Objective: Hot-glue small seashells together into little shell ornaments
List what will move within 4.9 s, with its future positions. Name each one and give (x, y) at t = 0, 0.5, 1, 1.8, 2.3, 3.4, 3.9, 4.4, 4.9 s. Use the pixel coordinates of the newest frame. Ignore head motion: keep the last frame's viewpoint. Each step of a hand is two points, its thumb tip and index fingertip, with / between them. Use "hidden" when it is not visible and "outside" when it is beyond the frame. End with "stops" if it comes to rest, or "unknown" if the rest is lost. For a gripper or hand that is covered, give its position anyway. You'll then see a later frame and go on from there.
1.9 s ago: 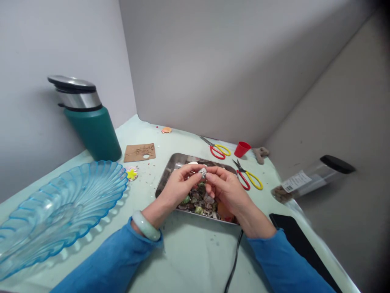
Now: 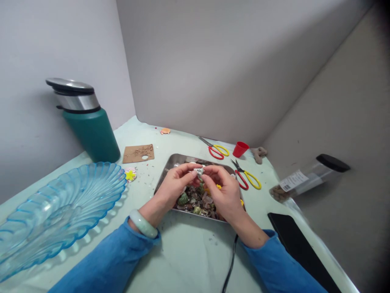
left hand: (200, 172)/(204, 167) (201, 172)/(203, 167) (203, 175)/(208, 170) (203, 173)/(208, 170) (204, 175)/(206, 169) (203, 174)/(204, 173) (200, 177)/(204, 175) stops
right hand: (204, 176)/(203, 172) (206, 177)/(202, 176) (208, 175)/(205, 176) (208, 176)/(202, 174) (210, 175)/(205, 173) (205, 178)/(201, 175) (206, 178)/(201, 178) (206, 179)/(202, 176) (206, 179)/(201, 180)

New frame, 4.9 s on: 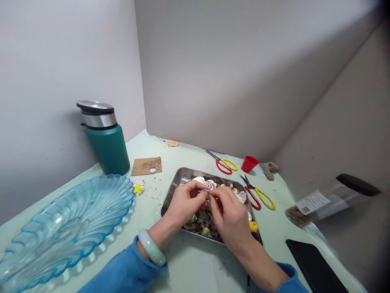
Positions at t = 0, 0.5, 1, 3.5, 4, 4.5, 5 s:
right hand: (215, 197)/(210, 198) (217, 196)/(212, 196) (215, 197)/(213, 197) (213, 197)/(209, 194) (214, 196)/(208, 192) (212, 197)/(208, 194) (215, 193)/(211, 190)

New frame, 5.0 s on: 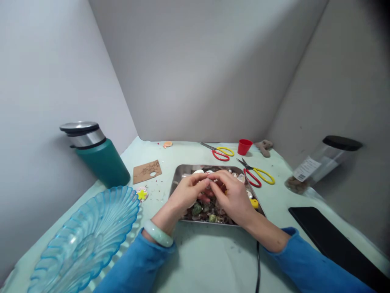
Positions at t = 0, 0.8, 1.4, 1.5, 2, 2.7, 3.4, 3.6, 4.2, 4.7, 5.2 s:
left hand: (214, 181)/(217, 178) (209, 185)/(208, 182) (207, 187)/(209, 185) (207, 185)/(208, 183) (208, 185)/(206, 181) (207, 185)/(208, 183) (209, 184)/(206, 181) (209, 183)/(206, 181) (209, 183)/(206, 181) (209, 183)/(208, 182) (208, 184)/(209, 185)
right hand: (213, 182)/(208, 180) (211, 185)/(211, 189) (212, 187)/(212, 191) (212, 186)/(211, 190) (211, 185)/(209, 187) (212, 186)/(212, 189) (211, 185)/(209, 190) (211, 185)/(210, 189) (211, 185)/(211, 190) (212, 183)/(211, 185) (212, 185)/(210, 187)

